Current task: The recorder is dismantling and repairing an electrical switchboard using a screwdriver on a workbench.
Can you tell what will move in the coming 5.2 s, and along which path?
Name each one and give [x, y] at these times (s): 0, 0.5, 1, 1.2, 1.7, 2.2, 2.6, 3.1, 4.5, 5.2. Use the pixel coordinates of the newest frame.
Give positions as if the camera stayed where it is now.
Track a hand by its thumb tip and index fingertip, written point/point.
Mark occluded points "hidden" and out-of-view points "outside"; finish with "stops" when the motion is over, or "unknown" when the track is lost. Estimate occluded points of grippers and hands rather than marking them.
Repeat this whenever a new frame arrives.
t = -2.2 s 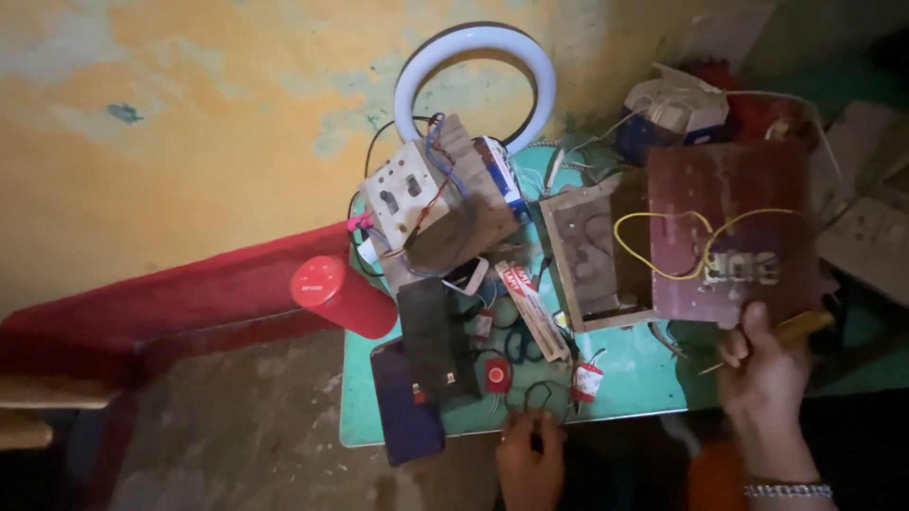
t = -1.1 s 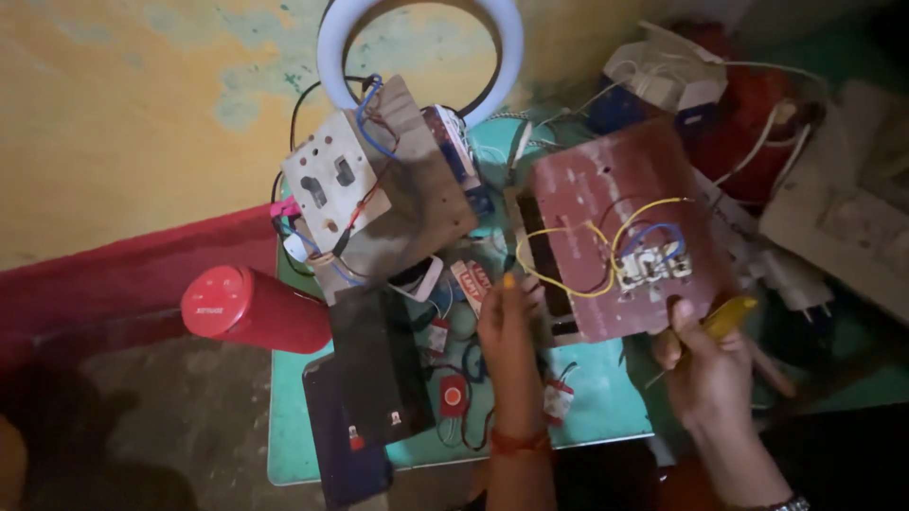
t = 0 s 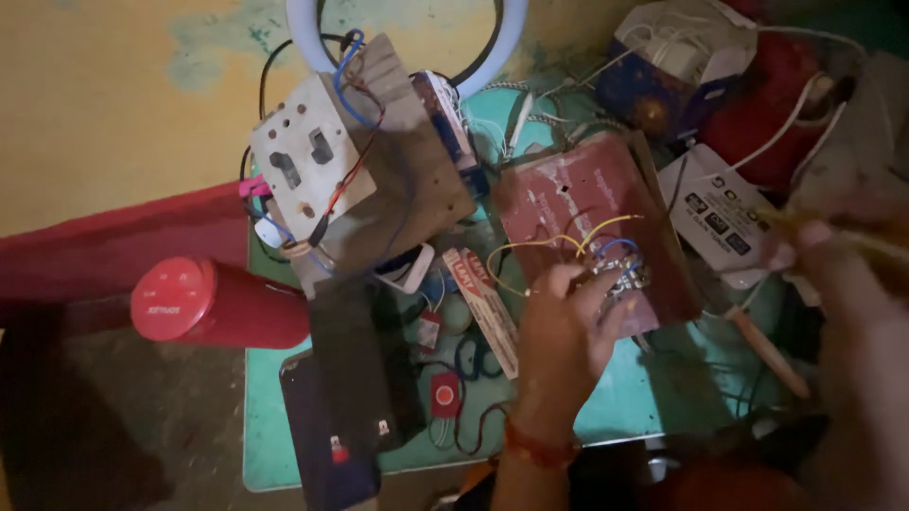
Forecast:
yellow-handled screwdriver: [831, 234] [762, 259] [729, 271] [726, 268] [726, 271] [715, 277] [699, 275] [704, 269] [685, 251] [721, 272]
left hand: [615, 300]/[599, 265] [622, 299]/[606, 271] [618, 298]/[607, 273] [618, 297]/[607, 274] [618, 298]/[606, 275] [620, 296]/[608, 274] [613, 297]/[606, 274] [605, 298]/[613, 267] [627, 271]/[640, 248] [614, 292]/[616, 266]
right hand: [812, 238]/[791, 257] [745, 261]/[759, 251] [710, 277]/[732, 254] [708, 273]/[725, 252] [713, 278]/[723, 258] [694, 289]/[700, 269] [677, 291]/[679, 267] [680, 283]/[685, 266] [696, 252]/[714, 216] [745, 271]/[772, 276]

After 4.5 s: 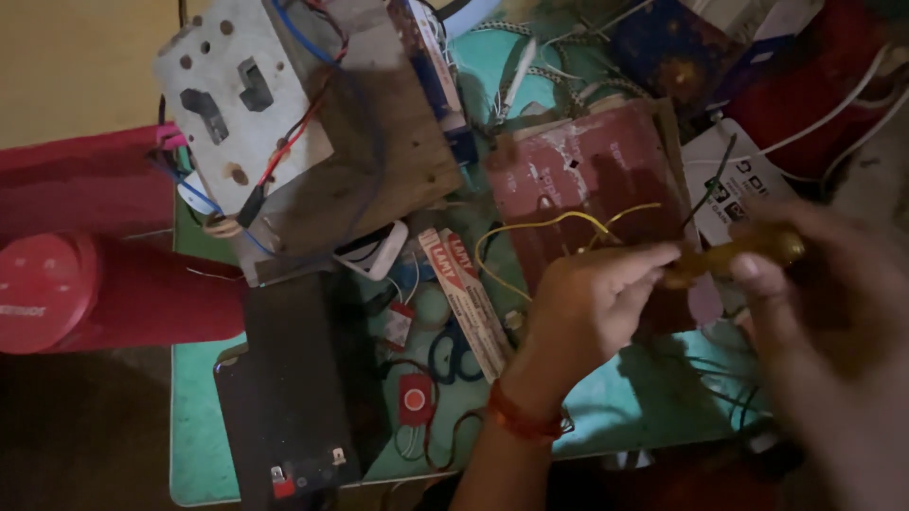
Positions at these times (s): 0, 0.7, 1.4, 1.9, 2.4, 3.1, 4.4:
yellow-handled screwdriver: [731, 257] [754, 279] [755, 282] [726, 277] [746, 287] [741, 289] [743, 298]
left hand: [651, 274]/[673, 248] [631, 297]/[635, 264] [633, 297]/[634, 267] [620, 300]/[620, 258] [620, 300]/[624, 259] [618, 303]/[620, 262] [618, 301]/[615, 266]
right hand: [747, 261]/[775, 217] [790, 282]/[814, 289] [778, 282]/[781, 290] [729, 286]/[758, 253] [730, 288]/[757, 281] [724, 295]/[758, 282] [728, 309]/[740, 297]

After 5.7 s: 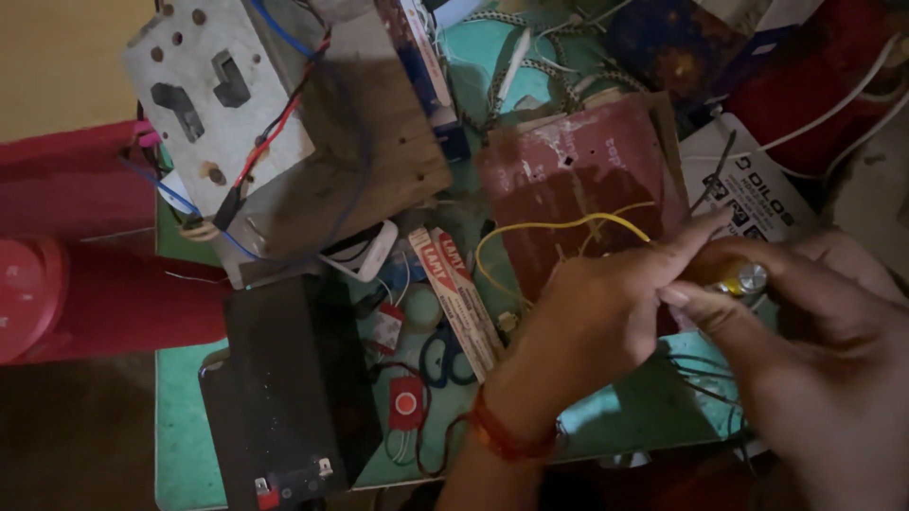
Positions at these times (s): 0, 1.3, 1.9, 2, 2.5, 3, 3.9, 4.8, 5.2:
yellow-handled screwdriver: [727, 275] [798, 253] [751, 265] [754, 265] [739, 270] [729, 252] [723, 258] [716, 251] [685, 250]
left hand: [650, 287]/[717, 197] [651, 273]/[689, 231] [622, 257]/[643, 223] [623, 257]/[643, 222] [674, 289]/[707, 265] [650, 279]/[684, 250] [673, 288]/[674, 268] [664, 275]/[671, 238] [633, 277]/[672, 260]
right hand: [682, 291]/[699, 256] [763, 266]/[767, 255] [805, 269]/[791, 244] [808, 267]/[787, 247] [774, 271]/[745, 243] [720, 282]/[712, 269] [732, 272]/[705, 240] [710, 247]/[707, 242] [689, 271]/[690, 228]

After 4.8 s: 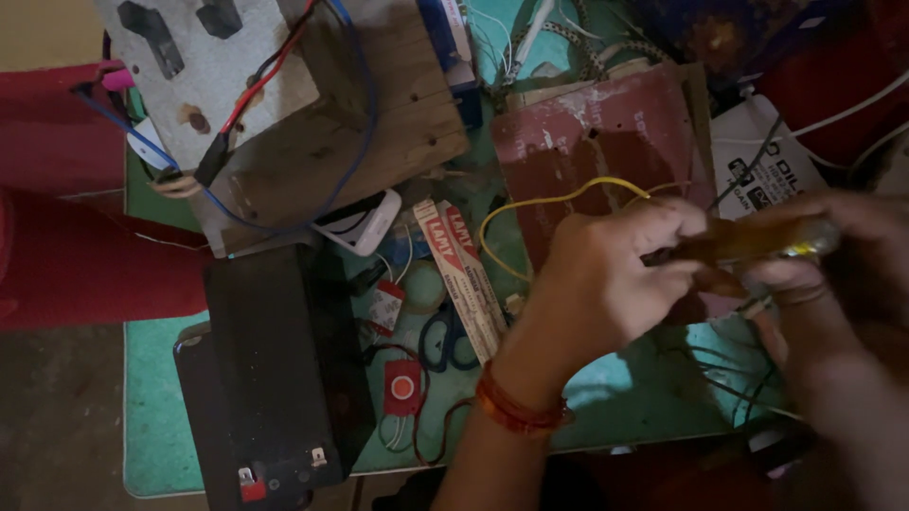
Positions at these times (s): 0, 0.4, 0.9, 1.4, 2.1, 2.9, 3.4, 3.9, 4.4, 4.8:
yellow-handled screwdriver: [753, 244] [728, 241] [814, 243] [792, 268] [784, 258] [763, 271] [735, 272] [712, 273] [691, 273] [692, 276]
left hand: [698, 267]/[709, 228] [662, 268]/[706, 252] [731, 269]/[760, 229] [621, 234]/[634, 206] [633, 294]/[643, 250] [633, 294]/[644, 250] [647, 287]/[660, 263] [633, 279]/[637, 278] [620, 246]/[626, 215] [621, 244]/[624, 215]
right hand: [748, 240]/[741, 235] [733, 262]/[734, 218] [790, 261]/[776, 235] [832, 269]/[826, 265] [807, 251]/[786, 243] [784, 277]/[778, 237] unknown

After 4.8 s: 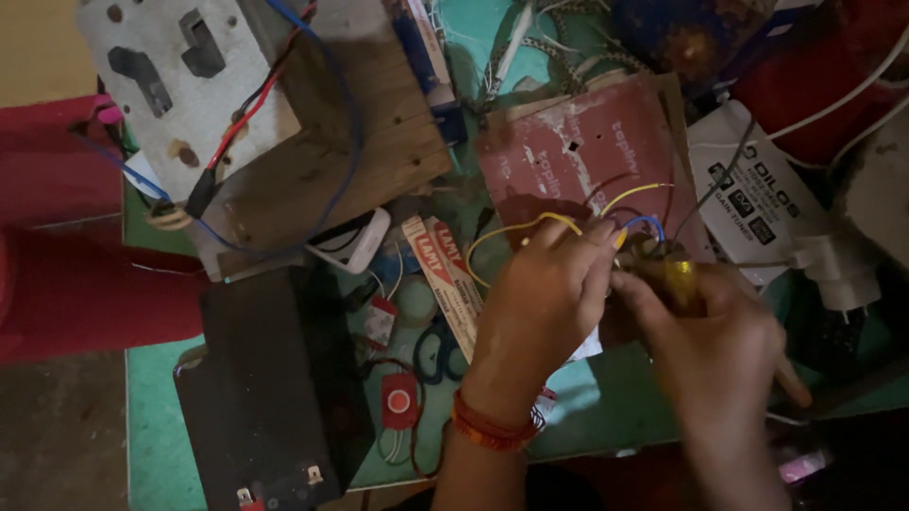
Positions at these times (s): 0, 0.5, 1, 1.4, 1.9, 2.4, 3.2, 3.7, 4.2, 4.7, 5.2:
yellow-handled screwdriver: [682, 281] [685, 283] [669, 280] [672, 279] [672, 279] [667, 273] [665, 279] [663, 276] [661, 284] [662, 283] [667, 288]

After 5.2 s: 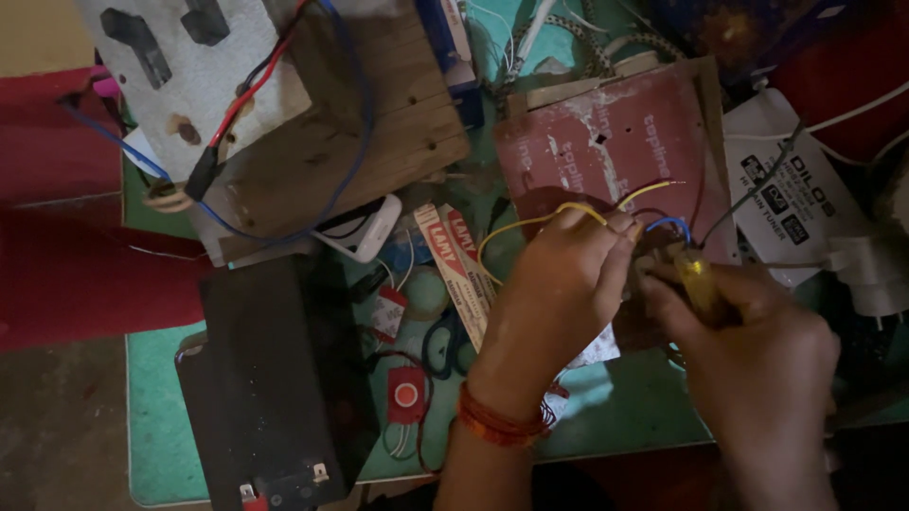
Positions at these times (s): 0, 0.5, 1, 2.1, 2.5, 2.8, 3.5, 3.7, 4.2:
yellow-handled screwdriver: [697, 281] [699, 282] [761, 275] [741, 271] [735, 264] [743, 259] [737, 245] [736, 242] [747, 247]
left hand: [629, 242]/[635, 221] [627, 243]/[633, 220] [631, 240]/[629, 226] [640, 280]/[641, 265] [637, 287]/[640, 270] [633, 293]/[634, 284] [632, 291]/[640, 278] stops
right hand: [654, 286]/[692, 266] [660, 282]/[697, 278] [722, 305]/[717, 300] [697, 258]/[713, 236] [680, 255]/[688, 235] [685, 251]/[691, 240] [680, 242]/[686, 228] [680, 238]/[683, 227] [692, 250]/[695, 241]

